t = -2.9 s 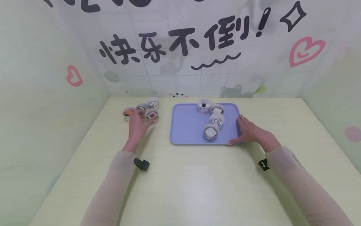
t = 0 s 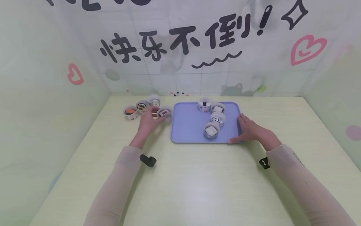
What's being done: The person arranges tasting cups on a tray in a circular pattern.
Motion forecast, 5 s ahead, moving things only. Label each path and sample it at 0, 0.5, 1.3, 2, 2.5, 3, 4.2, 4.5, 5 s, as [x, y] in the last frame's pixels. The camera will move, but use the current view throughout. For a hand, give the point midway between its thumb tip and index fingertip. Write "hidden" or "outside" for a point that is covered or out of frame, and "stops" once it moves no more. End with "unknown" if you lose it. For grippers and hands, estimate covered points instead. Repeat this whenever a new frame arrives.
tasting cup with red-centered square sushi: [165, 114] [175, 118] [188, 126] [195, 130] [196, 130] stops
left hand: [157, 113] [168, 117] [181, 124] [188, 129] [189, 130] [191, 129] [166, 115] [154, 111] [138, 107]

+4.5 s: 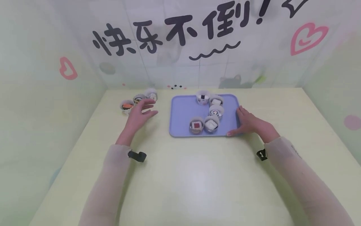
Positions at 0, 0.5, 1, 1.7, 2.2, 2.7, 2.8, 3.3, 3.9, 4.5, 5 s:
tasting cup with orange salmon sushi: [127, 107] [127, 107] [127, 107] [127, 107] [127, 109] [127, 108] [127, 108] [126, 109] [123, 108] [127, 101] [141, 99]
left hand: [151, 106] [135, 102] [125, 101] [120, 102] [120, 105] [120, 107] [121, 107] [119, 108] [115, 106] [119, 98] [133, 97]

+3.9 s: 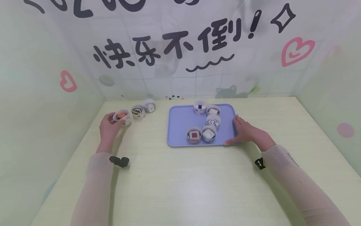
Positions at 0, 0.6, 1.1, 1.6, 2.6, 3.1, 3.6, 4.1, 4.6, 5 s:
tasting cup with orange salmon sushi: [122, 117] [126, 110] [139, 109] [153, 110] [171, 116] [176, 118] [180, 122] [183, 124] stops
left hand: [114, 116] [118, 108] [132, 107] [146, 109] [165, 114] [170, 116] [175, 119] [177, 123] stops

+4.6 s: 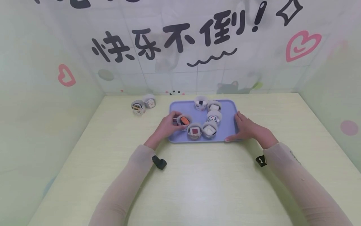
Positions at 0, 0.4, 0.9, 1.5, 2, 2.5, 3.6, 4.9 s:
left hand: [178, 121] [178, 121] [176, 119] [170, 115] [157, 107] [142, 100] [132, 104] [131, 100]

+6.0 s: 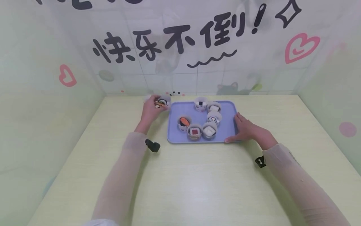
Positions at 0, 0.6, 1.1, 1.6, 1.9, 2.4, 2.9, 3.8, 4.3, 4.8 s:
tasting cup with black and yellow sushi: [162, 103] [176, 111] [179, 114] stops
left hand: [159, 102] [171, 109] [174, 112] [172, 112] [170, 110] [166, 107] [159, 103] [150, 98] [143, 96] [142, 100]

